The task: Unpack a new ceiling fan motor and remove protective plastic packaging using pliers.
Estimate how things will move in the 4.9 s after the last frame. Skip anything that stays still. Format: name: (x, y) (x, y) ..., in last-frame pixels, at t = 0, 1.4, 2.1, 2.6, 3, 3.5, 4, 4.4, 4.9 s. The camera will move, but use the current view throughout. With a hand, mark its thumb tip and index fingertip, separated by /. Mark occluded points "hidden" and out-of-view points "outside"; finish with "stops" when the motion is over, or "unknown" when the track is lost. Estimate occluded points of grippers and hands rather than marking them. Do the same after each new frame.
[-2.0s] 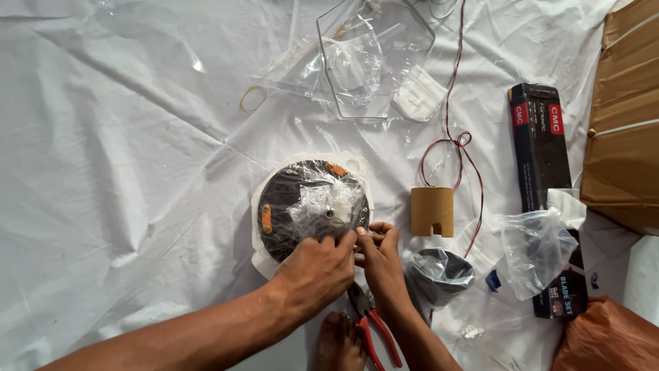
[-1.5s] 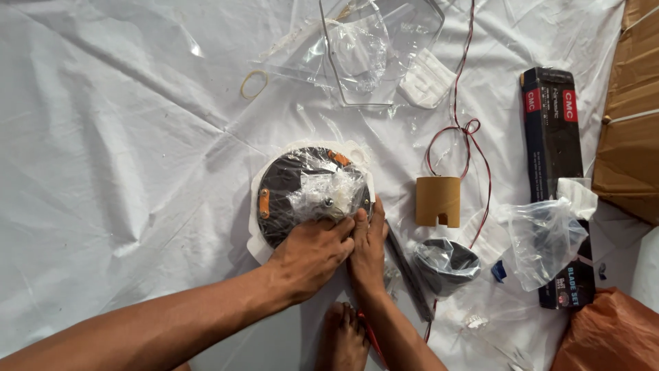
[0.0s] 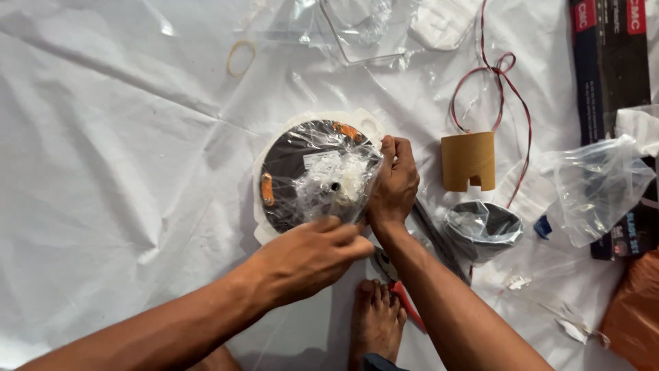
clear plastic motor wrap: (338, 183) (335, 182) (331, 181) (329, 180) (330, 184) stops
left hand: (341, 261)/(332, 256) (332, 250)/(346, 240) (317, 248)/(329, 242) (316, 260)/(347, 240) (338, 239)/(339, 234) (336, 244)/(345, 238) (331, 247)/(343, 233) (323, 243)/(311, 242) (315, 249)/(318, 245)
right hand: (392, 137)/(382, 150) (388, 136)/(385, 146) (342, 252)/(342, 234) (351, 254)/(336, 239) (358, 259)/(348, 248) (364, 253)/(355, 249) (366, 267)/(347, 240) (391, 312)/(406, 262) (402, 316)/(417, 276)

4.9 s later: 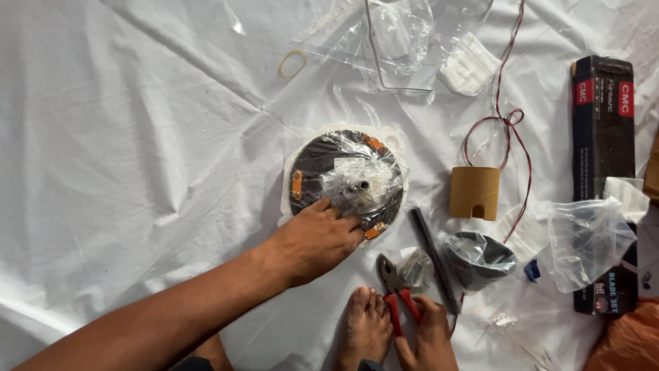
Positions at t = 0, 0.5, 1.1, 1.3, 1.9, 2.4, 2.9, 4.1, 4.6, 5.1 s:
round black ceiling fan motor: (347, 187) (347, 187) (347, 187) (347, 187) (347, 187) (347, 187) (347, 187) (325, 196) (322, 189) (322, 189)
clear plastic motor wrap: (357, 189) (355, 188) (358, 188) (358, 188) (354, 189) (351, 186) (346, 194) (326, 209) (333, 186) (333, 192)
red-handled pliers: (397, 293) (404, 315) (361, 277) (361, 275) (365, 280) (396, 281) (393, 288) (426, 286) stops
left hand: (340, 243)/(341, 241) (343, 241)/(350, 236) (347, 242)/(350, 234) (348, 244)/(350, 235) (362, 270)/(340, 254) (337, 241)/(303, 237) (327, 253)/(321, 247) (274, 290)/(276, 286) (316, 231)/(311, 204) (311, 224)/(307, 219)
right hand: (401, 329)/(420, 290) (389, 343)/(385, 307) (344, 308)/(333, 274) (343, 295)/(337, 291) (335, 293)/(335, 300) (391, 300)/(369, 296) (387, 307)/(386, 285) (372, 226)/(390, 199) (353, 231)/(351, 224) (327, 231)/(368, 212)

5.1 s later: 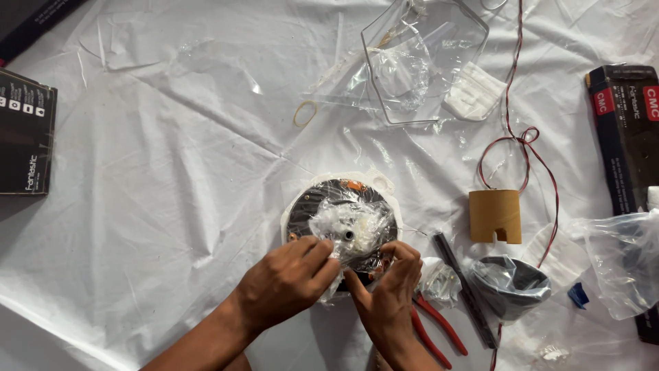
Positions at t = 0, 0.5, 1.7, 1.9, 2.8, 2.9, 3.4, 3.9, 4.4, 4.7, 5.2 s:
clear plastic motor wrap: (346, 232) (344, 235) (337, 232) (338, 229) (341, 230) (340, 228) (337, 227) (340, 225) (336, 226) (329, 234) (300, 224)
red-handled pliers: (423, 311) (423, 311) (409, 301) (423, 305) (359, 306) (355, 302) (350, 298) (341, 291) (343, 288) (339, 293) (424, 288)
left hand: (327, 263)/(323, 259) (329, 305)/(333, 266) (330, 280)/(325, 285) (322, 277)/(326, 270) (320, 277)/(316, 266) (319, 278)/(317, 263) (319, 275)/(316, 261) (320, 276)/(314, 265) (343, 287)/(320, 265) (325, 266)/(320, 274) (222, 220)/(217, 244)
right hand: (344, 269)/(379, 249) (356, 278)/(358, 261) (412, 335)/(431, 291) (430, 340)/(433, 306) (362, 327)/(352, 291) (360, 322)/(351, 284) (358, 331)/(346, 278) (349, 317)/(338, 262) (336, 294)/(339, 309) (328, 304)/(336, 317) (418, 295)/(416, 305)

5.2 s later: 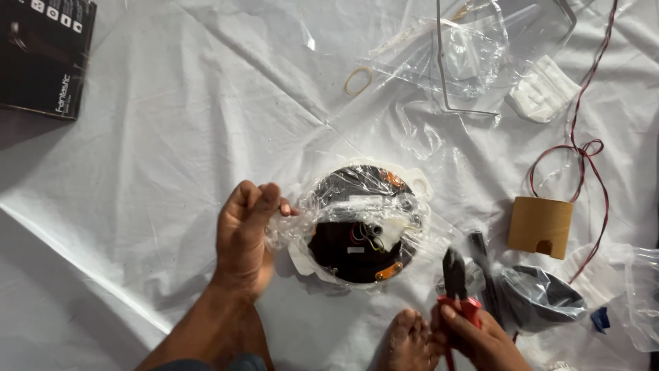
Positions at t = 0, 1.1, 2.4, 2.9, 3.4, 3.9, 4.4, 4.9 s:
round black ceiling fan motor: (361, 225) (361, 225) (347, 204) (361, 195) (390, 185) stops
clear plastic motor wrap: (348, 209) (361, 203) (337, 191) (368, 173) (367, 165) (359, 180) (357, 171) (377, 187)
red-handled pliers: (458, 299) (442, 300) stops
left hand: (269, 189)/(257, 214) (307, 221)/(292, 220) (281, 201)/(270, 206) (319, 173)/(333, 141) (355, 153)/(350, 137) (392, 165)/(367, 163) (344, 108)/(345, 136) (382, 210)/(381, 164)
right hand: (445, 304)/(438, 313) (379, 331)/(375, 310) (346, 285)/(317, 265) (348, 255)/(369, 229) (391, 209)/(396, 198) (417, 185)/(416, 193) (410, 181)/(416, 176) (404, 211)/(409, 188)

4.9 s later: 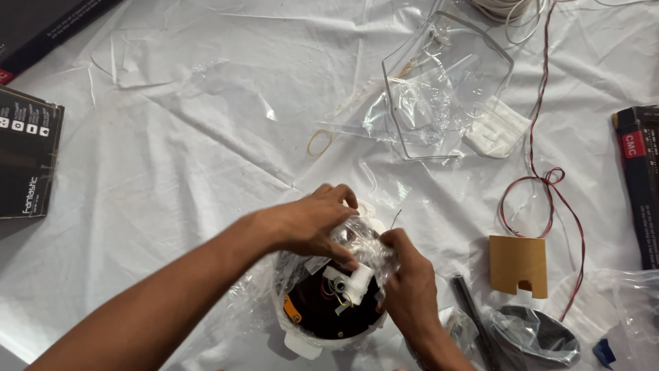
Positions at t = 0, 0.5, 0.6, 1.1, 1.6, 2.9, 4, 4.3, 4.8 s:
clear plastic motor wrap: (348, 246) (361, 234) (362, 235) (374, 236) (377, 257) (368, 243) (354, 253) (341, 272) (331, 275)
red-handled pliers: (430, 360) (430, 360) (430, 360) (430, 360) (430, 360) (430, 360) (430, 360) (430, 360) (448, 368)
left hand: (353, 273)/(349, 221) (347, 248)/(342, 230) (346, 245)/(340, 231) (348, 243)/(350, 224) (373, 248)/(371, 238) (392, 237)/(392, 212) (395, 197)/(378, 179) (397, 253)/(391, 232) (394, 249)/(391, 232)
right hand: (378, 266)/(379, 242) (390, 231)/(387, 231) (402, 225)/(397, 229) (441, 230)/(433, 226) (385, 266)/(387, 253) (403, 234)/(416, 228) (452, 210)/(418, 235) (423, 241)/(416, 231) outside/(474, 368)

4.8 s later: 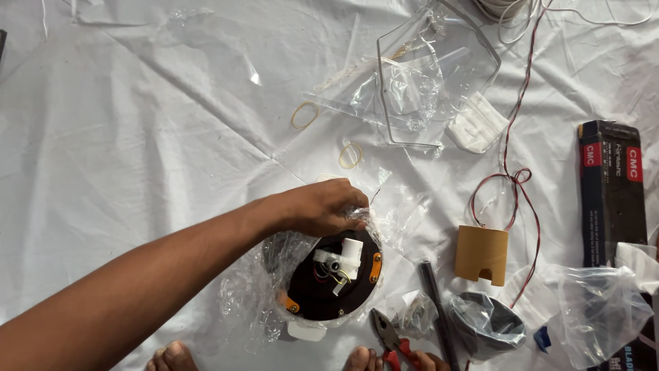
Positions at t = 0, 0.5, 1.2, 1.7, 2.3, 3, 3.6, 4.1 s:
round black ceiling fan motor: (328, 268) (328, 268) (328, 268) (328, 268) (328, 268) (326, 243) (326, 247) (339, 267)
clear plastic motor wrap: (299, 247) (290, 240) (291, 245) (295, 248) (280, 245) (269, 235) (272, 242) (251, 243)
red-handled pliers: (394, 345) (412, 321) (380, 256) (381, 257) (451, 245) (412, 242) stops
left hand: (363, 228)/(361, 212) (356, 221)/(354, 210) (363, 222)/(358, 204) (367, 228)/(360, 211) (332, 153)/(324, 176) (294, 174)/(298, 179) (289, 179)/(276, 171) (249, 171)/(246, 192)
right hand: (397, 351)/(417, 346) (399, 341)/(394, 318) (378, 276)/(374, 274) (373, 275)/(368, 276) (433, 263)/(434, 261) (347, 264)/(337, 218) (317, 266)/(341, 244) (360, 261)/(375, 275)

